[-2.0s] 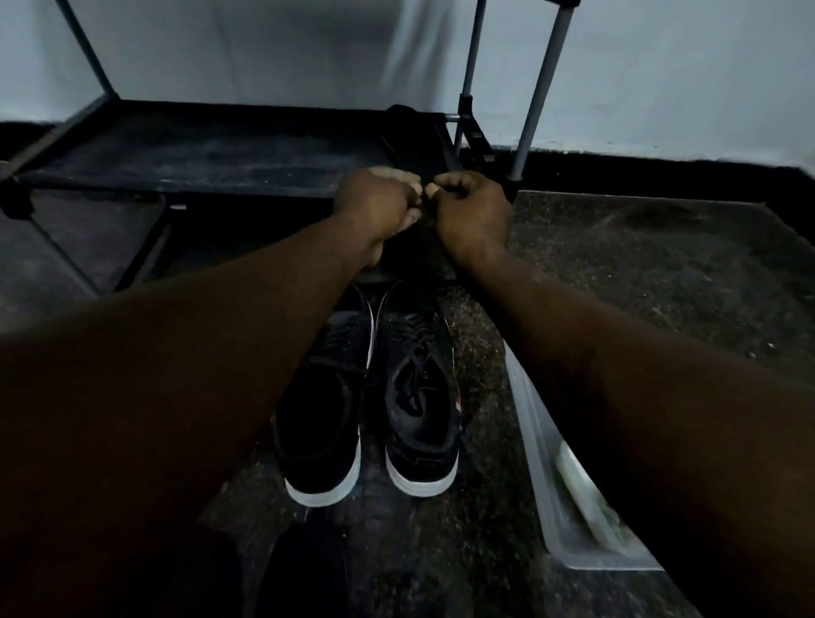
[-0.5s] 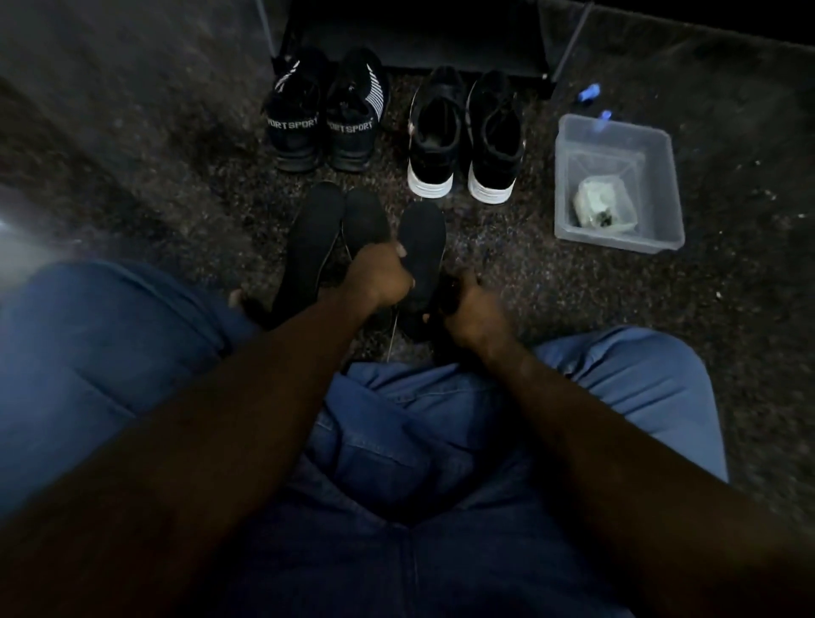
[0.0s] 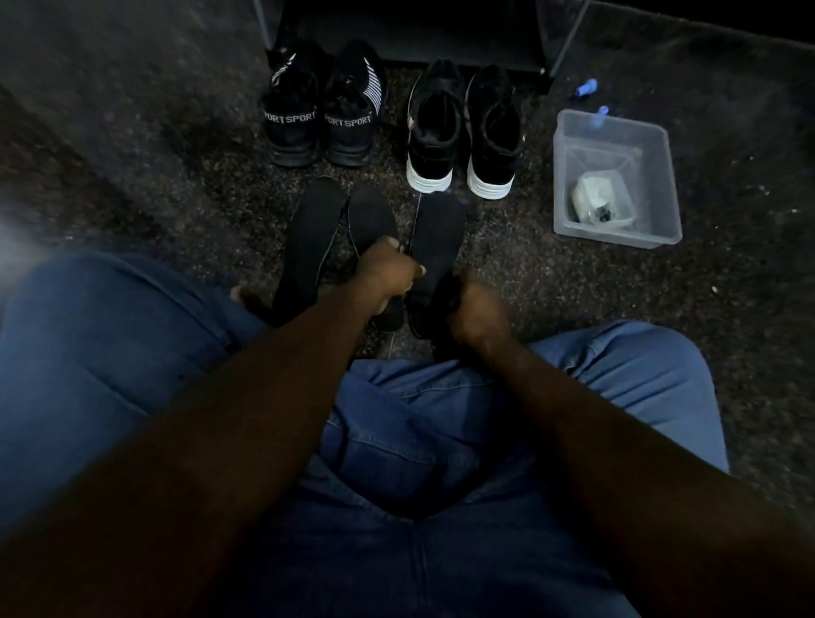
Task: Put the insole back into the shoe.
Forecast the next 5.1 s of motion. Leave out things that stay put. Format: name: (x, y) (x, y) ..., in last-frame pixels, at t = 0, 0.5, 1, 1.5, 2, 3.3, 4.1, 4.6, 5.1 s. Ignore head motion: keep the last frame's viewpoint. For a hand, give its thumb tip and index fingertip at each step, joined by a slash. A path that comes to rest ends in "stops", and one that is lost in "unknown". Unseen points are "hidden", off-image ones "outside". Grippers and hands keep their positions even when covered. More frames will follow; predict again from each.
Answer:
black insole: (436, 261) (430, 237) (423, 194) (426, 170) (435, 164) (459, 183) (447, 178) (446, 178) (449, 194)
small crumpled wipe: (601, 212) (601, 212) (601, 212) (601, 212) (601, 212) (597, 202) (466, 243) (451, 254) (463, 241)
left hand: (424, 270)/(398, 246) (413, 245)/(412, 245) (410, 215)/(416, 201) (400, 115)/(399, 110) (427, 148)/(428, 133) (447, 144)/(487, 174) (428, 154)/(470, 177) (431, 158)/(471, 179) (436, 170)/(475, 188)
right hand: (451, 307)/(460, 285) (451, 303)/(441, 290) (449, 284)/(442, 271) (452, 258)/(448, 240) (466, 246)/(468, 233) (601, 195)/(624, 198) (483, 238)/(485, 239) (466, 257)/(468, 253) (465, 252)/(463, 248)

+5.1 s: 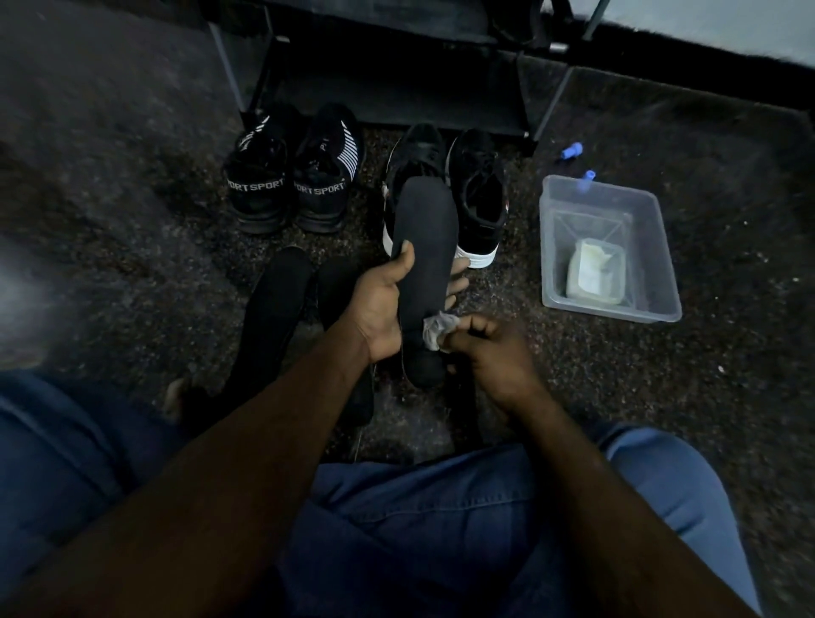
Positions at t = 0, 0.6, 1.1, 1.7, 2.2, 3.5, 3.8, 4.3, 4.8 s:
black insole: (424, 274) (417, 308) (421, 335) (423, 333) (426, 313) (440, 192) (429, 140) (452, 6) (454, 6)
small crumpled wipe: (439, 330) (473, 263) (415, 233) (452, 229) (540, 244) (596, 275) stops
left hand: (409, 250)/(453, 267) (383, 217)/(429, 216) (405, 238)/(438, 232) (409, 239)/(459, 259) (398, 216)/(457, 249) (431, 162)/(442, 152) (416, 120)/(426, 108) (451, 51)/(429, 1) (453, 55)/(436, 16)
right hand: (442, 341)/(439, 338) (484, 278)/(487, 262) (441, 245)/(435, 239) (478, 244)/(470, 228) (547, 253)/(544, 245) (463, 215)/(463, 204) (447, 219)/(453, 212) (462, 66)/(473, 71) (465, 43)/(464, 65)

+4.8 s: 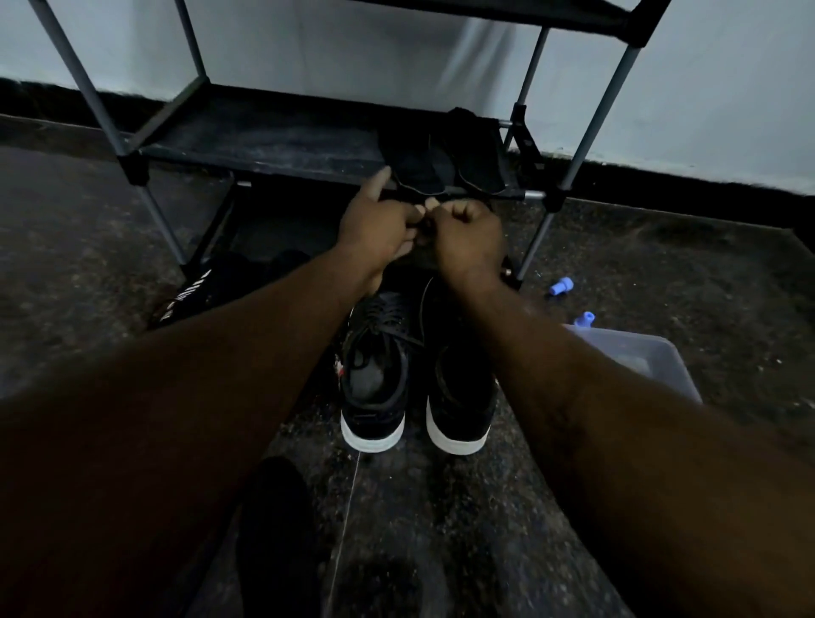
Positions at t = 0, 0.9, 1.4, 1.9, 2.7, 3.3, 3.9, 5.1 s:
black insole: (278, 542) (277, 590) (300, 574) (290, 491) (292, 183) (297, 142) stops
black insole: (179, 545) (179, 545) (179, 545) (179, 545) (179, 545) (179, 545) (209, 527) (217, 337)
left hand: (415, 212)/(393, 171) outside outside (253, 559)/(254, 549) (270, 185)/(276, 182) (251, 232)/(262, 226) (158, 571)/(152, 534) (91, 387)/(119, 331)
right hand: (428, 199)/(429, 221) outside outside outside (282, 241)/(313, 220) (280, 186)/(330, 166) outside/(178, 615) (212, 500)/(207, 460)

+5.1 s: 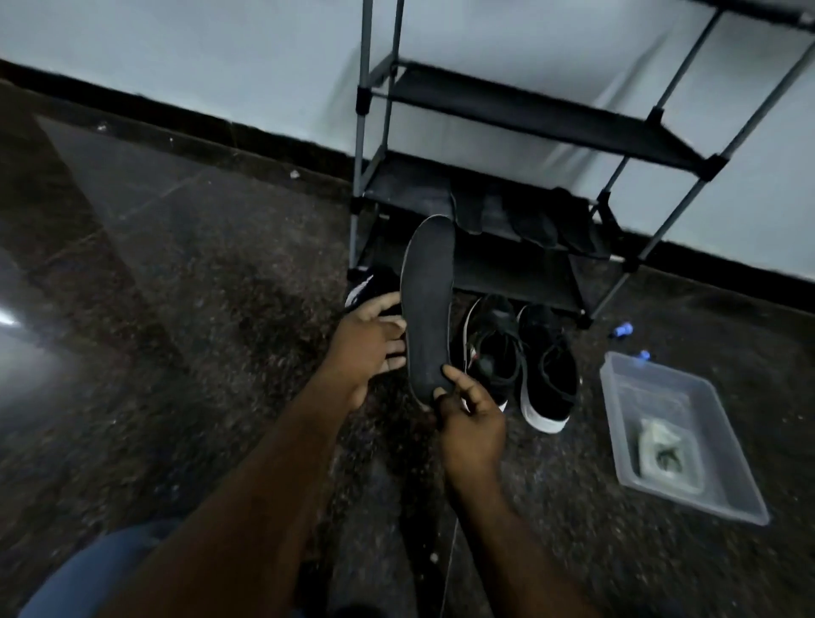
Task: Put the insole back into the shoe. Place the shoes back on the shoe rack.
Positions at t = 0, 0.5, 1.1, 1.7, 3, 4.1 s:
black insole: (428, 310) (422, 206) (417, 186) stops
black sport shoe with white stripes: (367, 293) (367, 293) (367, 293) (367, 293) (367, 297) (369, 310)
black sport shoe with white stripes: (421, 319) (421, 319) (421, 319) (421, 319) (425, 302) (419, 309)
left hand: (400, 319)/(408, 294) (412, 228)/(414, 210) (420, 212)/(423, 206) (450, 291)/(425, 259) (387, 300)/(372, 292) (379, 314)/(371, 289)
right hand: (438, 393)/(443, 369) (413, 224)/(423, 217) (415, 207)/(425, 203) (442, 322)/(440, 305) (409, 306)/(425, 317) (406, 348)/(415, 319)

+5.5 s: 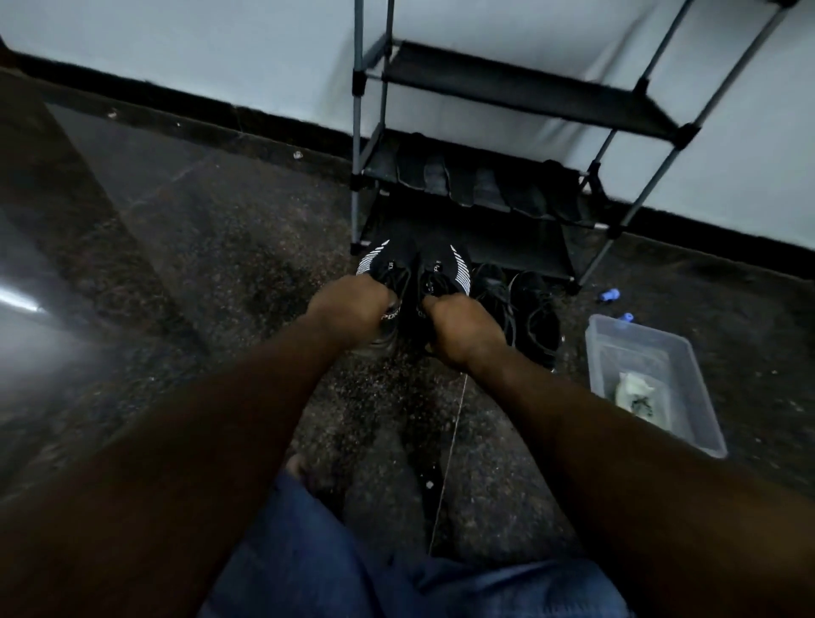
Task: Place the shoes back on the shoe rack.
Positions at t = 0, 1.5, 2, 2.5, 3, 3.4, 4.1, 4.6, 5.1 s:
black sport shoe with white stripes: (386, 283) outside outside hidden hidden outside outside outside outside
black sport shoe with white stripes: (443, 285) outside outside hidden hidden outside outside outside outside
left hand: (387, 330)/(388, 312) outside outside unknown
right hand: (430, 342)/(429, 312) outside outside unknown

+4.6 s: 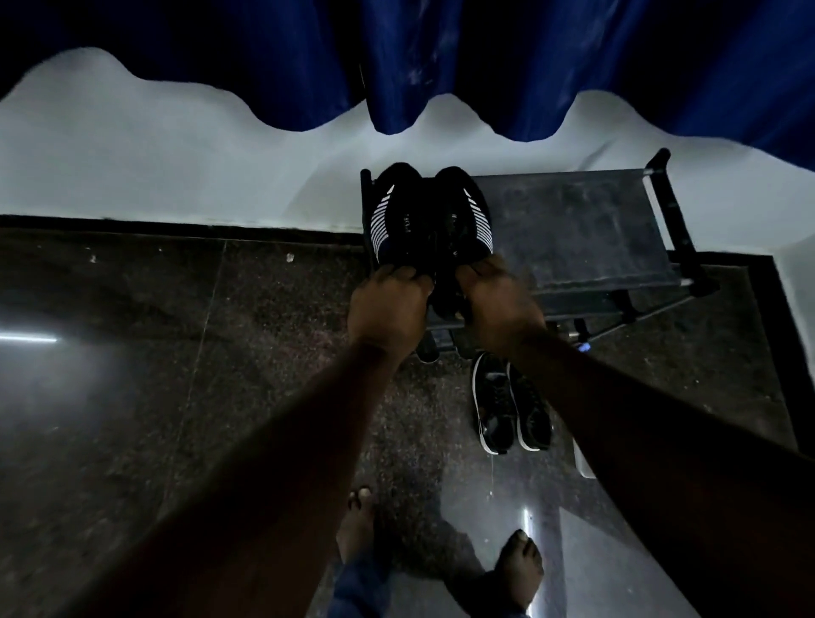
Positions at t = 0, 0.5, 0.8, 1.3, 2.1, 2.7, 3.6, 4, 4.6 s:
black sneaker with white sole: (494, 405) (494, 405) (494, 405) (494, 405) (503, 406) (562, 422) (654, 288) (595, 226) (579, 215)
black sneaker with white sole: (531, 410) (531, 410) (531, 410) (531, 410) (535, 405) (620, 423) (767, 285) (675, 220) (651, 221)
left hand: (413, 319)/(416, 304) (433, 320)/(426, 269) (527, 373)/(530, 347) (535, 472)/(537, 454) (505, 455)/(501, 445) (582, 471)/(569, 453) (698, 383)/(688, 355) (620, 283)/(617, 272) (594, 286)/(595, 278)
right hand: (471, 315)/(463, 286) (470, 322)/(476, 274) (543, 386)/(552, 357) (561, 481)/(561, 444) (538, 455)/(537, 444) (634, 484)/(626, 457) outside/(792, 352) (692, 282)/(689, 259) (681, 299)/(667, 277)

